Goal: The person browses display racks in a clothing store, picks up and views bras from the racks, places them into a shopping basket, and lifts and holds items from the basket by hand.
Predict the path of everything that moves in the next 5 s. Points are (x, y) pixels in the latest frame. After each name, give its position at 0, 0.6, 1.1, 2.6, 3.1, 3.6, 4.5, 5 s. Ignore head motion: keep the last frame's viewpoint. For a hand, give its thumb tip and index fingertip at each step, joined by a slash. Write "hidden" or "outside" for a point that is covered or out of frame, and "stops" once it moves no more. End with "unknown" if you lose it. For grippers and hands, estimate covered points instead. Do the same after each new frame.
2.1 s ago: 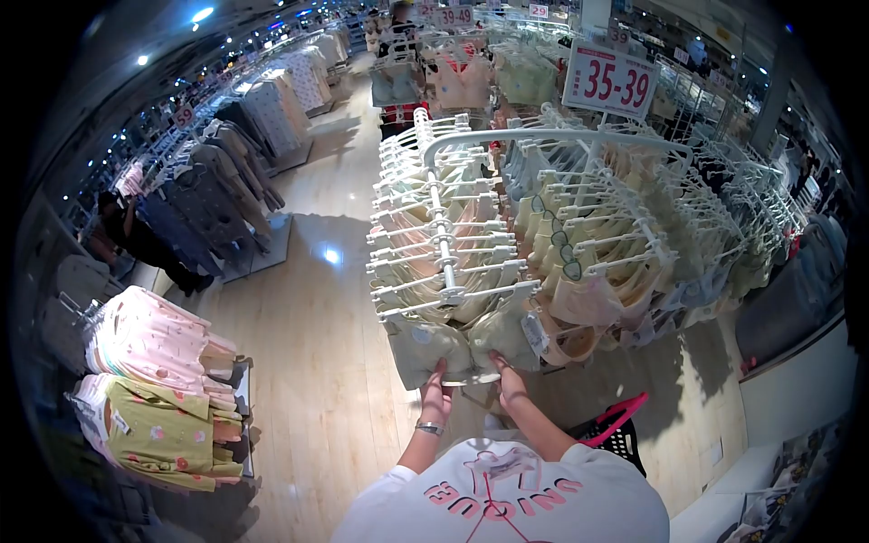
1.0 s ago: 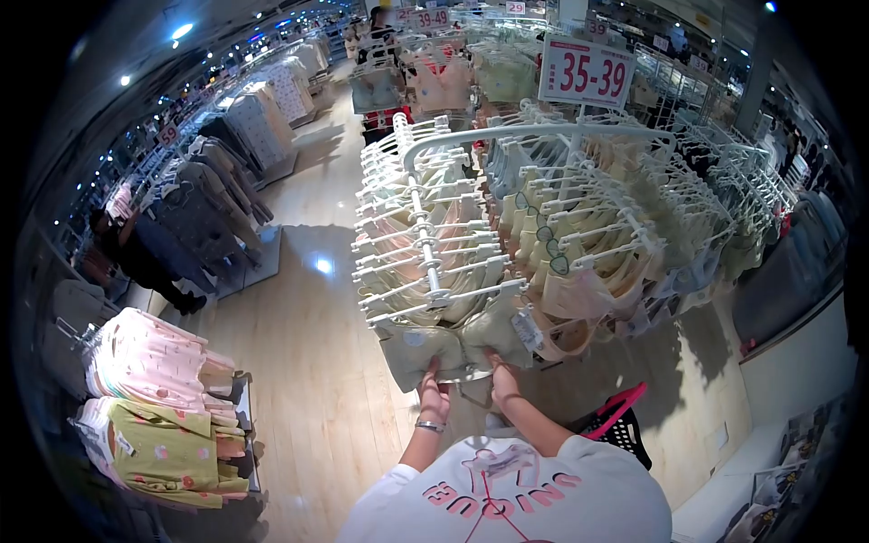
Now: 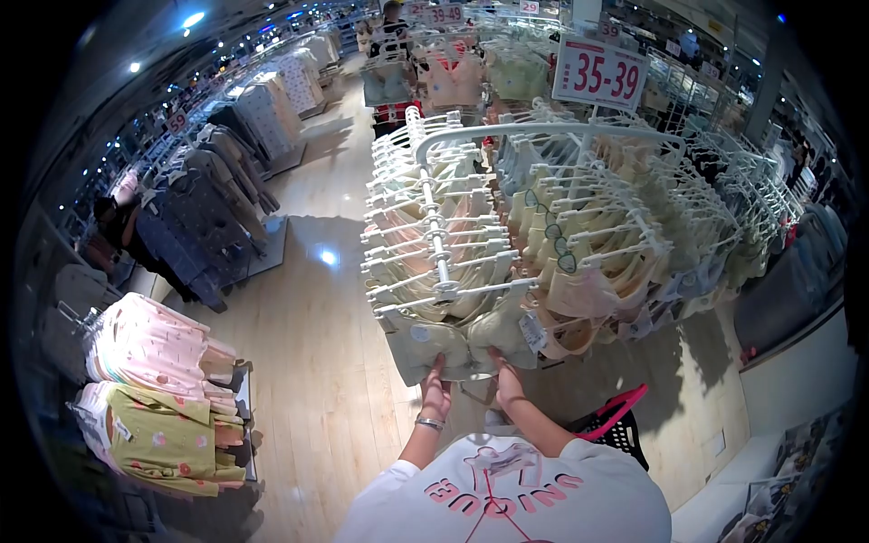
left hand: (441, 358)/(437, 353) (442, 358)/(436, 353) (441, 359)/(436, 354) (440, 358)/(441, 357) (441, 353)/(441, 349) (441, 347)/(445, 354) (435, 378)/(437, 368) (427, 380)/(429, 369)
right hand: (490, 350)/(492, 349) (492, 350)/(489, 349) (491, 352)/(491, 351) (492, 354)/(490, 352) (495, 345)/(498, 343) (496, 346)/(502, 344) (505, 369)/(501, 362) (502, 372)/(500, 365)

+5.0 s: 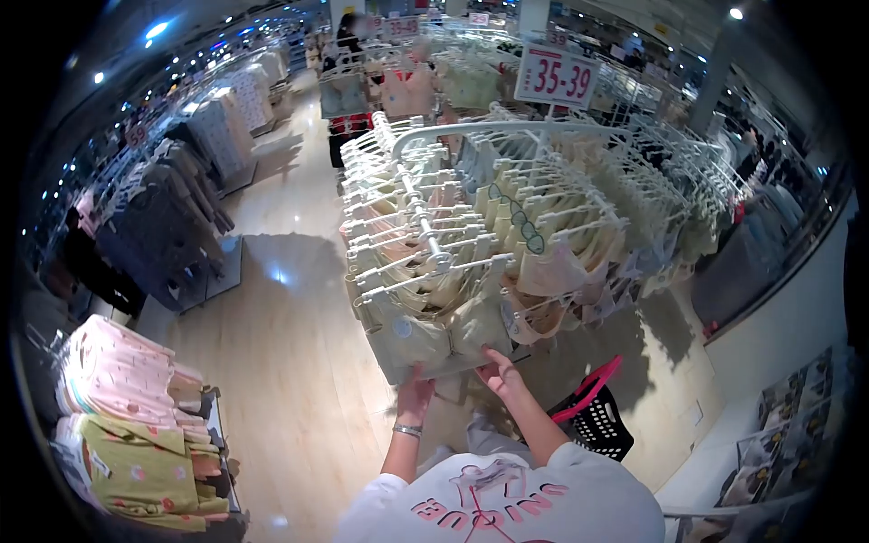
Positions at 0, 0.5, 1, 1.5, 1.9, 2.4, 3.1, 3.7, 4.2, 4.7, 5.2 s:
pale green bra: (445, 339) (446, 342) (448, 339) (436, 335) (436, 329) (438, 333) (441, 322) (440, 325) (441, 326) (437, 333) (445, 332)
black shopping basket with pink handle: (593, 421) (593, 421) (593, 421) (593, 421) (593, 421) (593, 421) (593, 421) (593, 421) (593, 421) (593, 421) (637, 401)
left hand: (418, 366)/(417, 355) (393, 357)/(400, 345) (379, 353)/(390, 342) (376, 372)/(382, 367) (391, 355)/(400, 354) (402, 345)/(411, 341) (407, 348)/(416, 338) (383, 344)/(393, 329) (381, 347)/(385, 331) (410, 354)/(414, 349) (424, 352)/(429, 351)
right hand: (488, 351)/(483, 345) (503, 337)/(497, 331) (517, 324)/(506, 317) (509, 340)/(503, 338) (502, 334)/(497, 334) (488, 329)/(483, 331) (486, 332)/(480, 327) (501, 321)/(494, 313) (503, 322)/(495, 316) (484, 337)/(479, 336) (595, 359)/(610, 351)

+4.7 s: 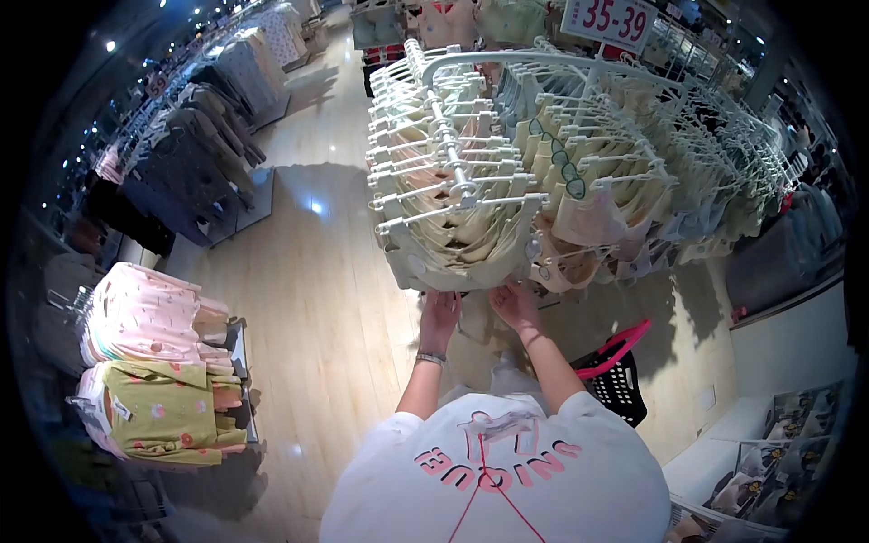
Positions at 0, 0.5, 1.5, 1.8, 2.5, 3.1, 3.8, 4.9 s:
pale green bra: (462, 271) (472, 271) (503, 253) stops
black shopping basket with pink handle: (611, 386) (626, 397) (643, 384) (654, 373) (671, 335) (684, 329) (704, 332) (736, 347)
left hand: (431, 291)/(437, 287) (447, 290)/(452, 290) (622, 362)/(638, 347) (631, 381)/(640, 375) (667, 358)/(678, 348) (685, 283)/(683, 280) (668, 229)/(667, 232) (678, 237)/(679, 235)
right hand: (512, 280)/(506, 279) (624, 323)/(641, 317) (616, 385)/(627, 369) (638, 402)/(642, 392) (670, 374)/(675, 375) (693, 338)/(694, 340) (706, 325)/(715, 321) (709, 236)/(704, 235)

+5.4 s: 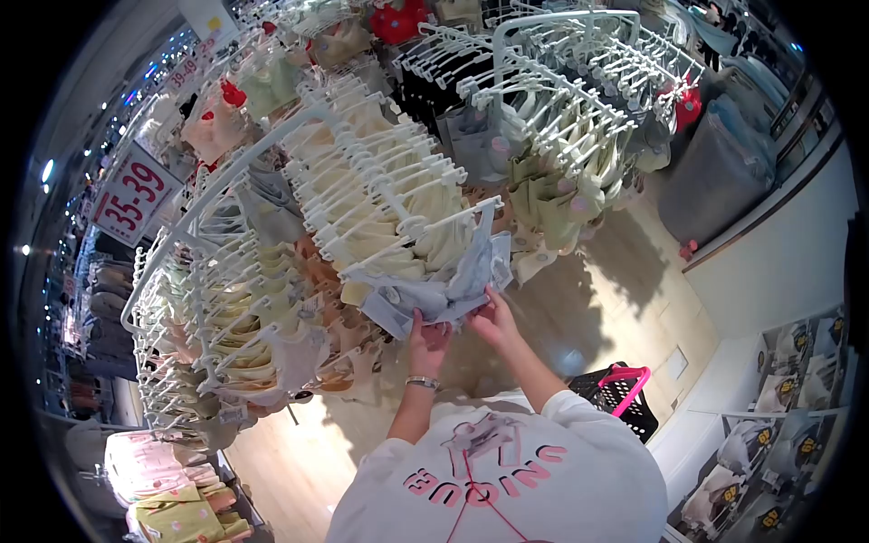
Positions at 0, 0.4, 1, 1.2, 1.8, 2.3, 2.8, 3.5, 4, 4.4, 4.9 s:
black shopping basket with pink handle: (615, 403) (615, 403) (615, 403) (615, 403) (615, 403) (615, 403) (615, 403) (598, 430) (574, 444) (559, 446) (517, 436)
light blue bra: (443, 295) (446, 293) (435, 292) (434, 291) (435, 297) (432, 294) (429, 303) (414, 311) (397, 324) stops
pale pink bra: (299, 358) (299, 358) (299, 358) (299, 358) (299, 358) (299, 358) (299, 358) (299, 358) (299, 358) (291, 372) (284, 373)
left hand: (416, 313)/(427, 310) (416, 311)/(430, 305) (401, 316)/(417, 307) (395, 320)/(410, 308) (397, 326)/(402, 316) (417, 324)/(415, 318) (414, 330)/(412, 326) (407, 331)/(406, 327) (322, 388)/(327, 378) (304, 400)/(311, 387) (294, 398)/(296, 384)
right hand: (489, 286)/(481, 285) (503, 286)/(490, 281) (512, 289)/(492, 284) (514, 289)/(493, 282) (497, 299)/(491, 295) (473, 310)/(473, 306) (470, 311)/(466, 307) (610, 398)/(630, 385) (625, 410)/(636, 404) (594, 422)/(602, 413) (523, 419)/(530, 403)

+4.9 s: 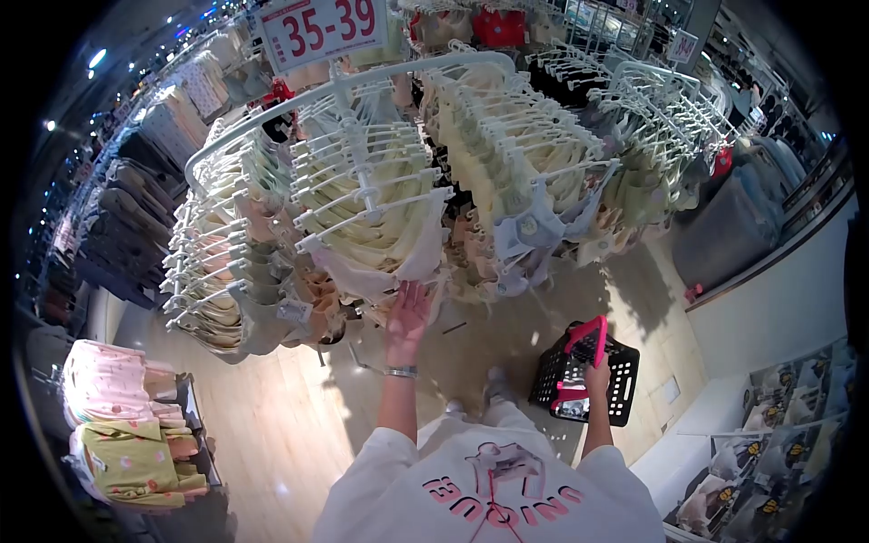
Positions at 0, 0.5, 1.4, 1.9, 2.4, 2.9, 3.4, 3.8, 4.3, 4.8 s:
black shopping basket with pink handle: (588, 380) (568, 370) (567, 360) stops
pale pink bra: (386, 271) (383, 273) (388, 286) (401, 287) (392, 280) (397, 282) (405, 275) (405, 280) (400, 274) (389, 271)
left hand: (400, 295)/(405, 282) (373, 308)/(377, 298) (376, 315)/(377, 321) (378, 317)/(389, 324) (367, 318)/(381, 317) (379, 316)/(387, 313) (391, 305)/(393, 303) (399, 309)/(405, 305) (376, 307)/(378, 304) (381, 296)/(379, 292)
right hand: (593, 366)/(599, 352) (562, 389)/(567, 372) (500, 340)/(507, 327) (453, 290)/(444, 286) (450, 286)/(444, 289) (455, 289)/(449, 292) (466, 282)/(458, 280) (449, 287)/(442, 288) (439, 287)/(438, 290) (440, 269)/(432, 268)

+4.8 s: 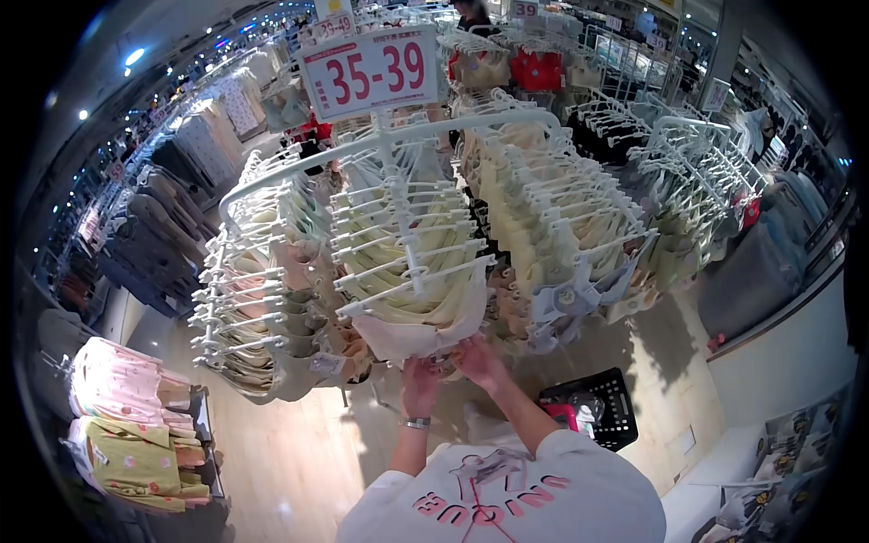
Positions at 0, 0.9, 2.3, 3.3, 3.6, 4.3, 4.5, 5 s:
pale pink bra: (425, 333) (417, 338) (417, 348) stops
left hand: (416, 358)/(414, 355) (417, 352)/(418, 346) (420, 372)/(422, 370) stops

